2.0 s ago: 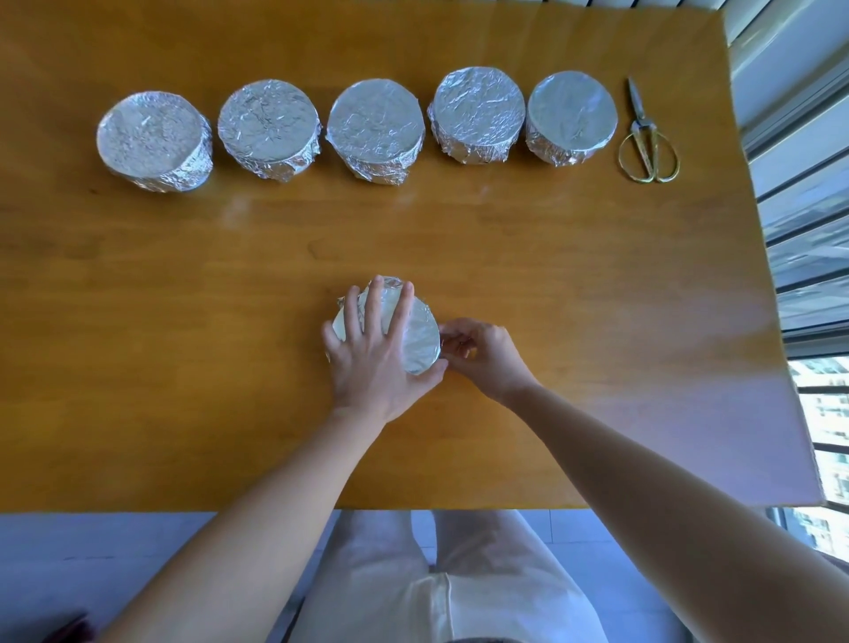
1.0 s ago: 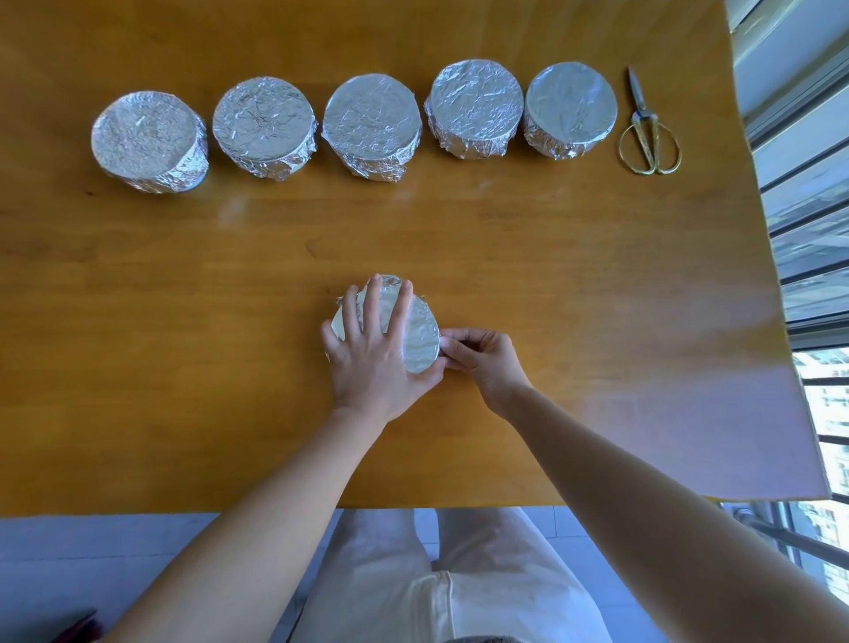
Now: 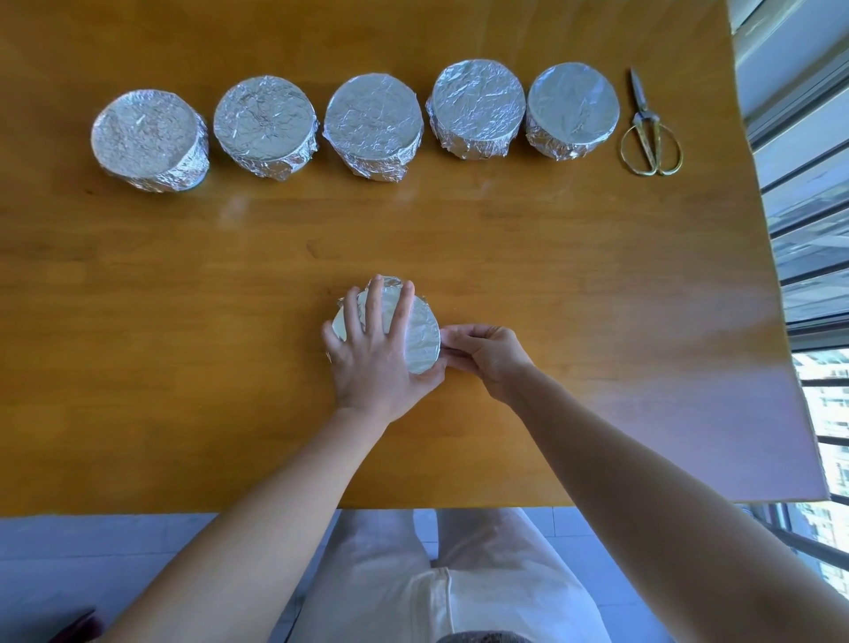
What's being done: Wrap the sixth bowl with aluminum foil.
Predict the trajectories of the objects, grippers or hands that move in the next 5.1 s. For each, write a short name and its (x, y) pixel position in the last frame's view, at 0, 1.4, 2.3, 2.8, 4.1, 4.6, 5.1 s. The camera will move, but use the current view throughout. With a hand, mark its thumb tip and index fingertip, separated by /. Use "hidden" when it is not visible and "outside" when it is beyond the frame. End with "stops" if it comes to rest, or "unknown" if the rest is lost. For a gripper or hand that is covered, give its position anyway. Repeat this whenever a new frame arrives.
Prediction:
left hand: (445, 354)/(402, 284) (456, 344)/(391, 268) (448, 343)/(403, 277) (444, 345)/(403, 282) (443, 343)/(402, 283) (445, 343)/(402, 284) (417, 380)/(430, 301)
right hand: (438, 335)/(436, 340) (446, 294)/(433, 273) (465, 338)/(446, 301) (453, 335)/(432, 320) (441, 333)/(442, 329) (442, 320)/(435, 333) (431, 356)/(432, 366)

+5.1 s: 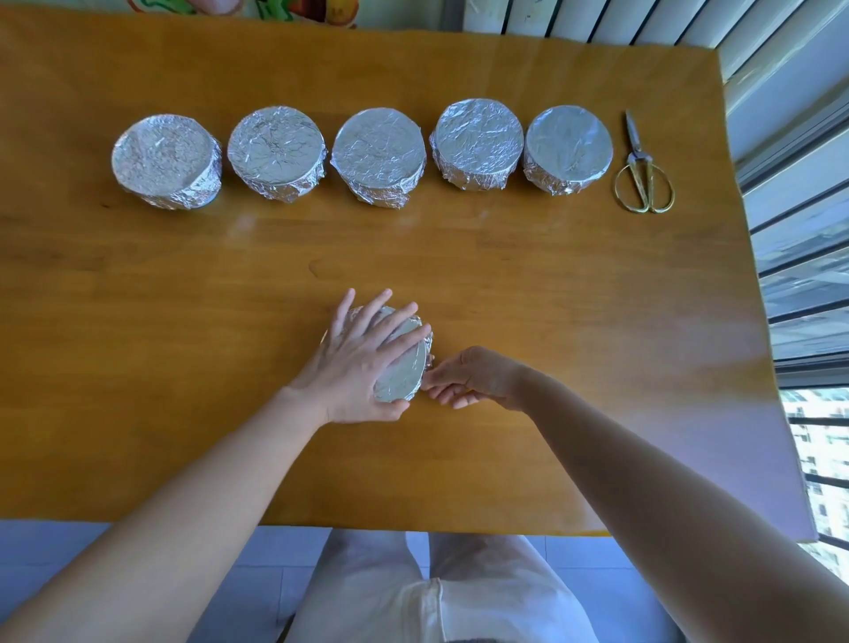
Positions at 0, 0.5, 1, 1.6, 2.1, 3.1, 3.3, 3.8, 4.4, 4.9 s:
foil-covered bowl: (378, 354) (375, 349) (373, 350) (374, 350) (373, 351) (373, 358) (375, 358) (372, 358) (337, 349) (217, 312)
left hand: (408, 401)/(424, 324) (434, 363)/(394, 299) (426, 366)/(395, 304) (426, 365)/(395, 303) (428, 366)/(396, 303) (406, 345)/(371, 293) (325, 316)/(320, 293) (308, 326)/(333, 339) (265, 347)/(299, 364) (146, 332)/(190, 339)
right hand: (422, 379)/(424, 388) (442, 360)/(430, 329) (432, 356)/(428, 349) (437, 345)/(431, 333) (436, 354)/(414, 348) (441, 351)/(422, 356) (446, 331)/(441, 312) (421, 345)/(408, 341) (383, 365)/(363, 355) (257, 326)/(250, 344)

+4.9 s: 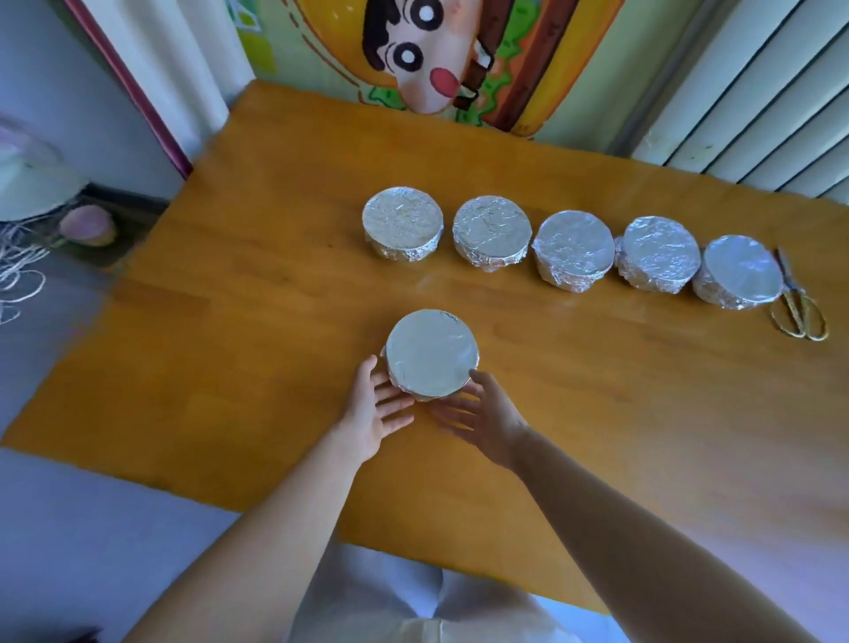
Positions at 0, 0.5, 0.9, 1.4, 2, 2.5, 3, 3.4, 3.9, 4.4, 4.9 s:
foil-covered bowl: (431, 354) (356, 304) (299, 268) (296, 265) (288, 257) (292, 252) (287, 254) (286, 242) (294, 241) stops
left hand: (376, 359)/(401, 372) (309, 295)/(330, 311) (259, 265)/(279, 276) (269, 268)/(279, 274) (270, 242)/(257, 222) (317, 290)/(293, 232) (253, 226)/(283, 247) (253, 233)/(264, 261) (319, 295)/(314, 217) (319, 294)/(309, 218) (314, 266)/(299, 209)
right hand: (466, 373)/(445, 387) (401, 309)/(382, 314) (339, 284)/(330, 288) (333, 284)/(344, 280) (345, 286)/(346, 291) (338, 279)/(326, 274) (328, 269)/(316, 271) (339, 243)/(324, 246) (329, 227)/(333, 233) (338, 246)/(338, 240) (345, 247)/(360, 245)

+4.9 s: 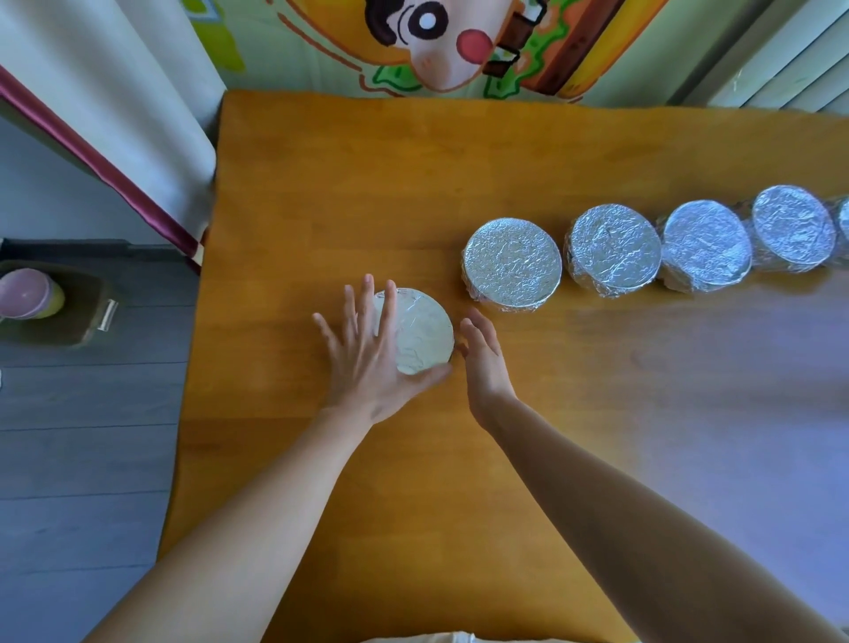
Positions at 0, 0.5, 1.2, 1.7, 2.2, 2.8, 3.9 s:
foil-covered bowl: (406, 335) (398, 338) (400, 338) (398, 337) (396, 330) (392, 324) (391, 317)
left hand: (452, 365)/(389, 283) (385, 283)/(400, 281) (379, 270)/(406, 281) (337, 323)/(367, 305) (336, 326)/(365, 307) (327, 320)/(344, 314) (399, 368)/(318, 311)
right hand: (462, 320)/(466, 304) (447, 299)/(438, 288) (444, 301)/(426, 295) (449, 308)/(431, 297) (446, 289)/(432, 282) (453, 297)/(443, 298) (440, 320)/(443, 302)

